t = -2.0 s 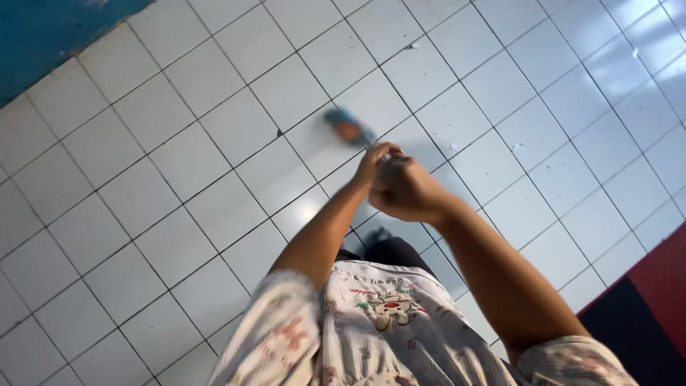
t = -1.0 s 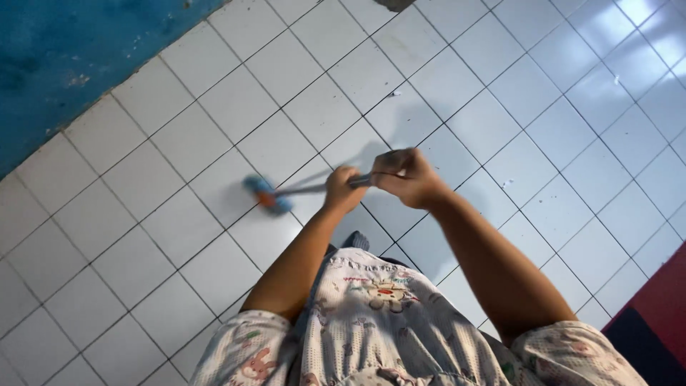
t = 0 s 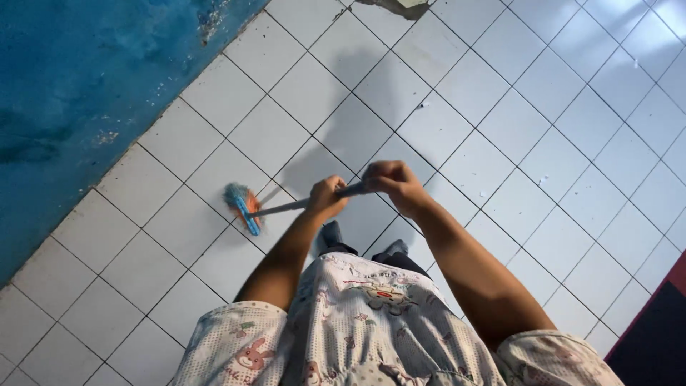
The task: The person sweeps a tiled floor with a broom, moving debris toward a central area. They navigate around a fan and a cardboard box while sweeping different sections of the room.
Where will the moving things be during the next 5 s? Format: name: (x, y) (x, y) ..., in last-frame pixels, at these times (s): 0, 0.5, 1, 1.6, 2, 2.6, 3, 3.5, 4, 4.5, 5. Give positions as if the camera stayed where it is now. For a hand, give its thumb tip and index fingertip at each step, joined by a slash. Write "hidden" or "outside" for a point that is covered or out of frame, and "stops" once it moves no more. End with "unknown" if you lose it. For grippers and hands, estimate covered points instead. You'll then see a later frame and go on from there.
broom with grey handle and blue-orange head: (292, 206) (375, 91) (312, 52) (294, 1) outside (446, 150) (436, 320) (383, 231) (411, 104) (429, 243) (450, 274)
left hand: (355, 190)/(348, 186) (395, 122)/(396, 123) (375, 68)/(371, 61) (352, 33)/(350, 29) (403, 15)/(399, 10) (437, 234)/(447, 230) (401, 385)/(403, 362) (361, 285)/(360, 275) (386, 182)/(386, 166) (388, 326)/(396, 305) (411, 323)/(409, 307)
right hand: (378, 181)/(379, 184) (375, 160)/(385, 157) (432, 25)/(432, 26) outside outside (449, 281)/(439, 307) outside (374, 319)/(357, 339) (384, 193)/(373, 202) (409, 363)/(378, 378) (429, 357)/(420, 379)

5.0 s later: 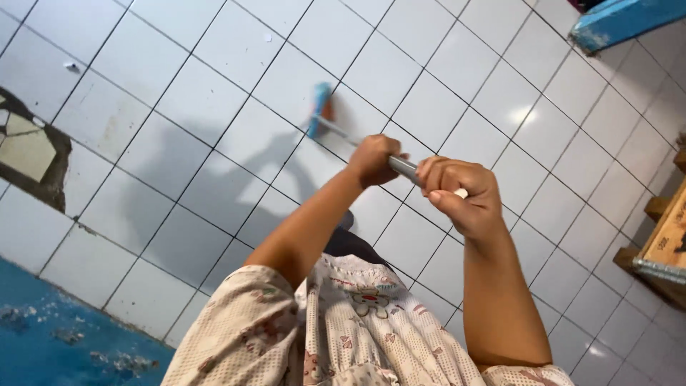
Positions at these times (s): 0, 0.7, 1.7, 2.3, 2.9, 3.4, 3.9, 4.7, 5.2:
broom with grey handle and blue-orange head: (345, 136) (360, 57) outside outside outside outside outside outside outside
left hand: (404, 158)/(389, 160) (452, 96)/(434, 88) (337, 43)/(338, 36) outside outside outside outside outside outside
right hand: (426, 192)/(448, 202) (578, 54)/(580, 80) outside outside outside outside outside outside outside

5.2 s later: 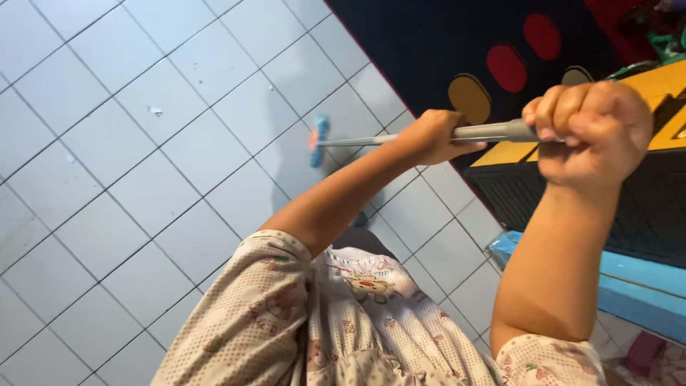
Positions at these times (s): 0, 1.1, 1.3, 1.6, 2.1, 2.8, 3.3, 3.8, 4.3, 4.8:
broom with grey handle and blue-orange head: (377, 140) (354, 104) (420, 83) (381, 61) (209, 57) outside outside outside outside outside
left hand: (480, 148)/(455, 138) (442, 106)/(428, 101) (518, 79)/(504, 71) (435, 88)/(434, 81) (285, 80)/(281, 77) outside outside outside outside outside
right hand: (574, 122)/(582, 143) (549, 52)/(545, 72) outside/(634, 30) (455, 49)/(478, 58) (304, 49)/(318, 61) outside outside outside outside outside

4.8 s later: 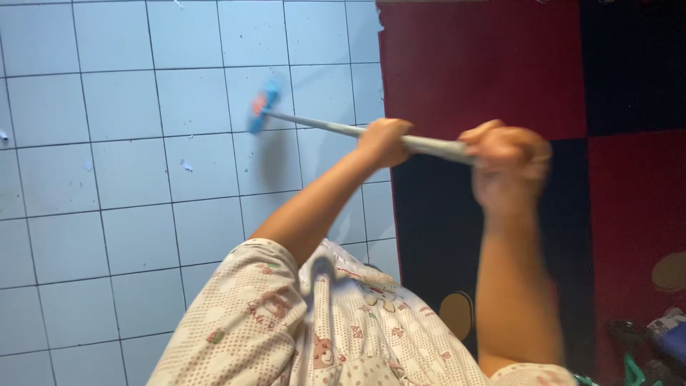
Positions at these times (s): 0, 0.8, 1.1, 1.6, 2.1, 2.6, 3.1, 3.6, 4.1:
broom with grey handle and blue-orange head: (334, 128) (319, 76) (427, 18) (390, 17) outside outside outside outside outside
left hand: (415, 147)/(407, 139) (375, 111)/(368, 109) (507, 40)/(475, 27) (424, 44)/(416, 47) outside outside outside outside outside
right hand: (492, 145)/(494, 164) (420, 104)/(427, 117) outside outside/(483, 7) outside outside outside outside outside

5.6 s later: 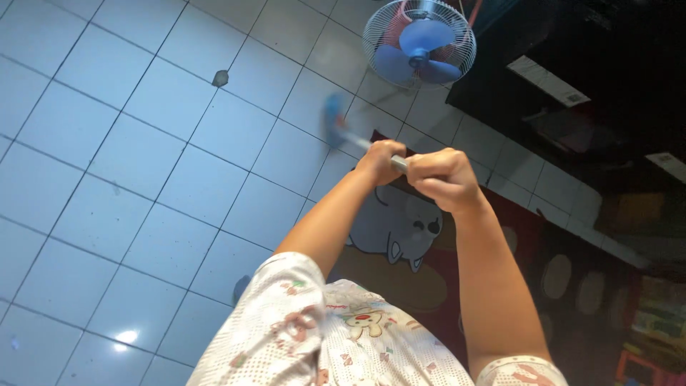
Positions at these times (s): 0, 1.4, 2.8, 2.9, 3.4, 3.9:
broom with grey handle and blue-orange head: (360, 143) (208, 194) outside outside outside (155, 316)
left hand: (403, 164)/(401, 159) (274, 188)/(272, 185) (84, 219)/(85, 227) (95, 217)/(89, 229) (65, 277)/(55, 288) (196, 224)/(195, 241)
right hand: (423, 185)/(423, 190) (286, 205)/(291, 209) outside (28, 321)/(22, 316) outside (146, 238)/(158, 234)

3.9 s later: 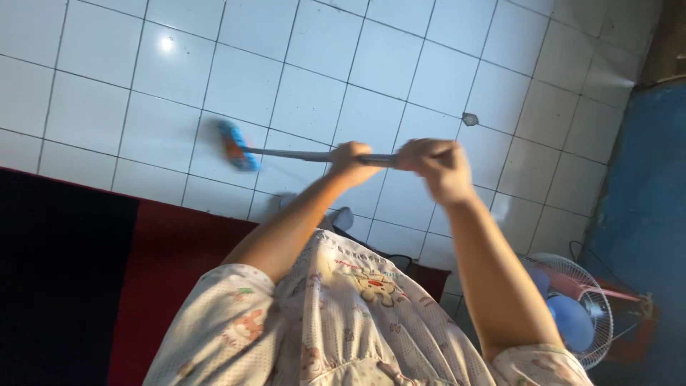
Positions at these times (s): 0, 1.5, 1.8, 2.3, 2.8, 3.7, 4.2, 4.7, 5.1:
broom with grey handle and blue-orange head: (309, 155) (177, 36) outside outside outside outside outside outside outside
left hand: (385, 164)/(366, 163) (276, 51)/(249, 63) (287, 10)/(280, 13) outside outside outside outside outside outside
right hand: (412, 161)/(420, 172) (225, 40)/(233, 47) (206, 24)/(211, 12) outside outside outside outside outside outside

